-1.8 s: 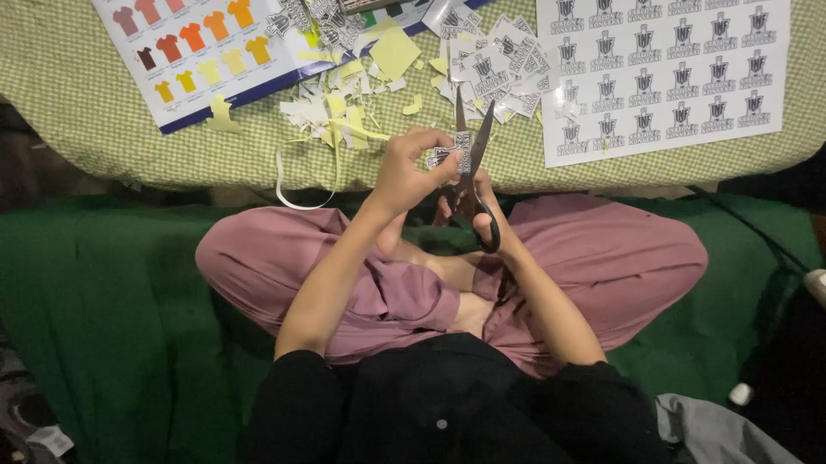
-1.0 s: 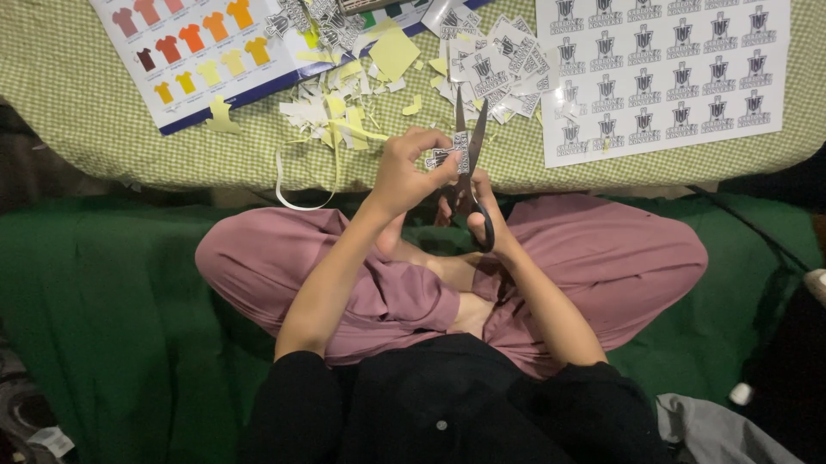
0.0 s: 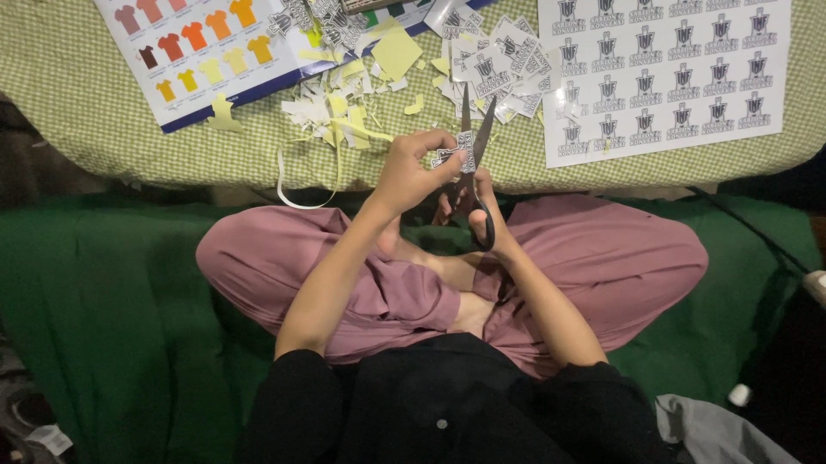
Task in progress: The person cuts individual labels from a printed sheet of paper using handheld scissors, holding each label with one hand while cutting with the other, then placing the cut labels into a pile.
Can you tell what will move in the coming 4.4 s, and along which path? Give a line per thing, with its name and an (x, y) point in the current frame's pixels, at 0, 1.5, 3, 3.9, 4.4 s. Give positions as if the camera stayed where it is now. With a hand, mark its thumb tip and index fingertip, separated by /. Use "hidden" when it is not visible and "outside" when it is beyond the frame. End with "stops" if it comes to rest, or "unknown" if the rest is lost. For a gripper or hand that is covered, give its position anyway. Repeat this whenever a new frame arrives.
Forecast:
right hand: (478, 231)/(453, 179) (490, 217)/(461, 178) (496, 215)/(465, 172) stops

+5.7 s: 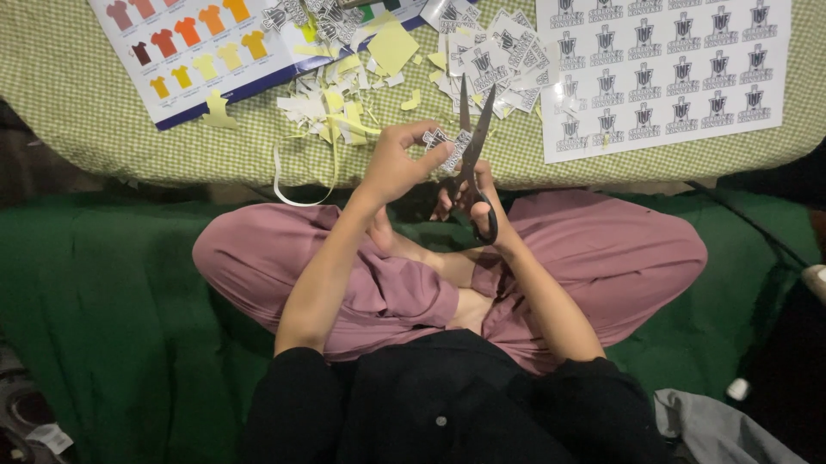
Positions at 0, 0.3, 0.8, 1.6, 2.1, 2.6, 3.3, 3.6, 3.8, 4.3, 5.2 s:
small printed paper label: (447, 147) (443, 136) (445, 125) (454, 135) (453, 134) (453, 137) (451, 125) stops
left hand: (444, 145)/(441, 145) (445, 134)/(438, 140) (457, 131)/(447, 144) (465, 135)/(455, 160) (473, 137)/(452, 162) (465, 136)/(453, 159) (459, 132)/(442, 149) (451, 133)/(441, 134) (461, 137)/(444, 141) (463, 136)/(441, 150) (461, 134)/(442, 157)

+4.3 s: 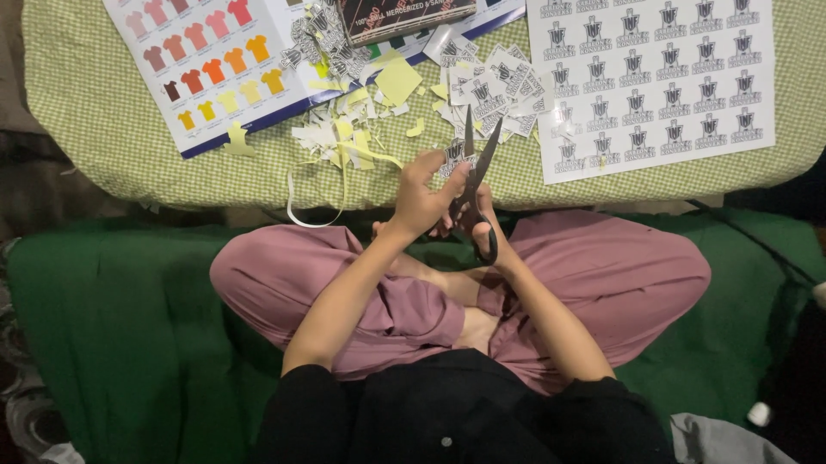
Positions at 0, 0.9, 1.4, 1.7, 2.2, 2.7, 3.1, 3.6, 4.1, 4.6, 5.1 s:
left hand: (465, 165)/(445, 178) (463, 163)/(446, 185) (461, 165)/(453, 178) (460, 165)/(456, 175) (461, 165)/(456, 175) (461, 157)/(446, 168) (468, 167)/(446, 174) (467, 173)/(455, 170) (469, 167)/(462, 183) (467, 165)/(461, 174) (468, 167)/(463, 173)

